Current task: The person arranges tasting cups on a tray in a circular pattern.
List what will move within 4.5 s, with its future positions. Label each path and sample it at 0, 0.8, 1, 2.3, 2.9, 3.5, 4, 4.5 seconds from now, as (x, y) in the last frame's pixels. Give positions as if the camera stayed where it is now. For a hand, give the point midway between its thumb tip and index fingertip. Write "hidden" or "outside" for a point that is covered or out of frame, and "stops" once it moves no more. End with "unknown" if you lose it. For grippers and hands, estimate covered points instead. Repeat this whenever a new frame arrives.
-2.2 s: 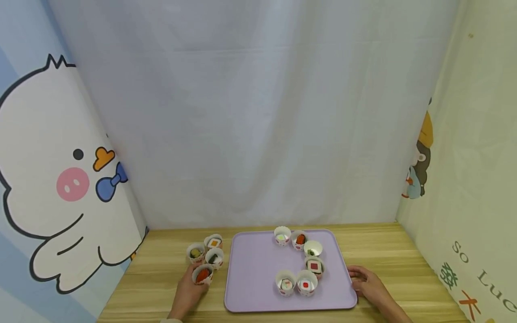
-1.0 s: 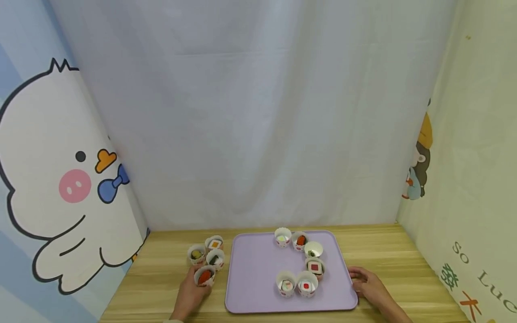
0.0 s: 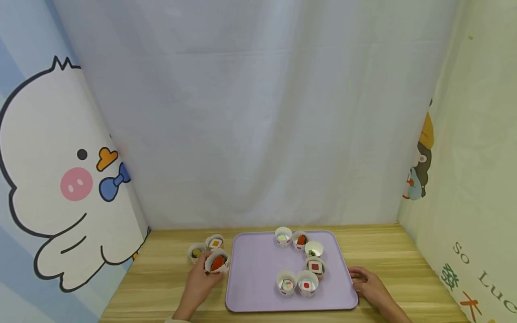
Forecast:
paper cup with red sushi: (217, 263) (245, 263) (254, 262) (267, 265) (265, 267) (266, 272) stops
left hand: (220, 257) (247, 256) (256, 256) (267, 259) (265, 262) (265, 267) (266, 267) (256, 258)

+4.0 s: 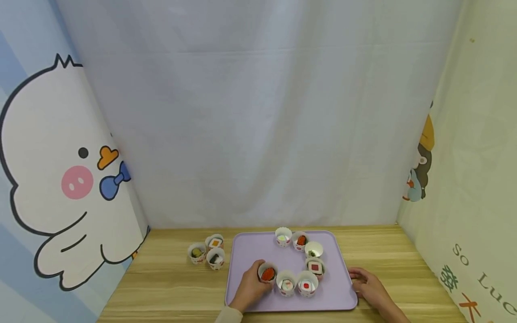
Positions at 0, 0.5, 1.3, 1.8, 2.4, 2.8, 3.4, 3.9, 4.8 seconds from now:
left hand: (266, 267) (256, 258) (226, 247) (203, 242) (197, 247) (197, 248) (196, 249) (197, 246) (198, 245)

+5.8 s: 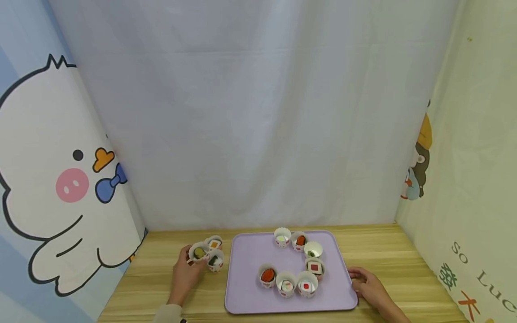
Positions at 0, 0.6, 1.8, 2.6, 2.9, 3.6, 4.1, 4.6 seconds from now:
paper cup with yellow-green sushi: (199, 253) (220, 256) (249, 256) (251, 252) (251, 254) (253, 259) (257, 259) (258, 259)
left hand: (201, 246) (221, 249) (249, 250) (251, 247) (250, 249) (252, 253) stops

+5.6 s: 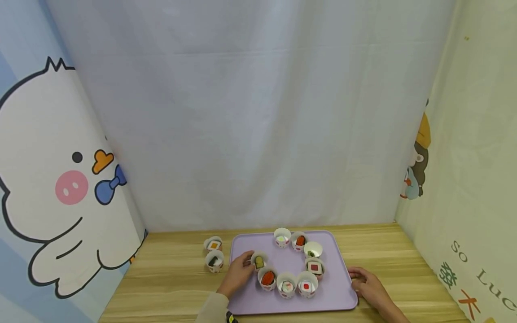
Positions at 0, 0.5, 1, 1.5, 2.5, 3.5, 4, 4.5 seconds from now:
left hand: (252, 253) (249, 251) (246, 250) (239, 245) (230, 242) (218, 235) (212, 240) (215, 250)

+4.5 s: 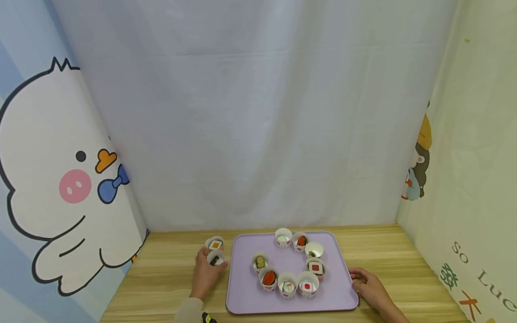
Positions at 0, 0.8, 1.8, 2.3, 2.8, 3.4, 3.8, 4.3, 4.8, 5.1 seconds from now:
paper cup with dark green and white sushi: (216, 260) (217, 260) (221, 248) (237, 238) (250, 236) (261, 235) (263, 242) (265, 246) (264, 246) (261, 247)
left hand: (216, 249) (219, 253) (223, 241) (238, 233) (250, 231) (260, 231) (262, 235) stops

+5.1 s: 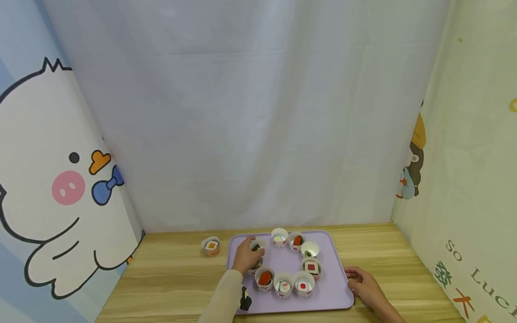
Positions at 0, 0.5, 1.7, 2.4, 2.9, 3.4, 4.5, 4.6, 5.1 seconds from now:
left hand: (257, 238) (253, 238) (223, 225) (211, 226) (211, 231) (211, 235) (213, 240) stops

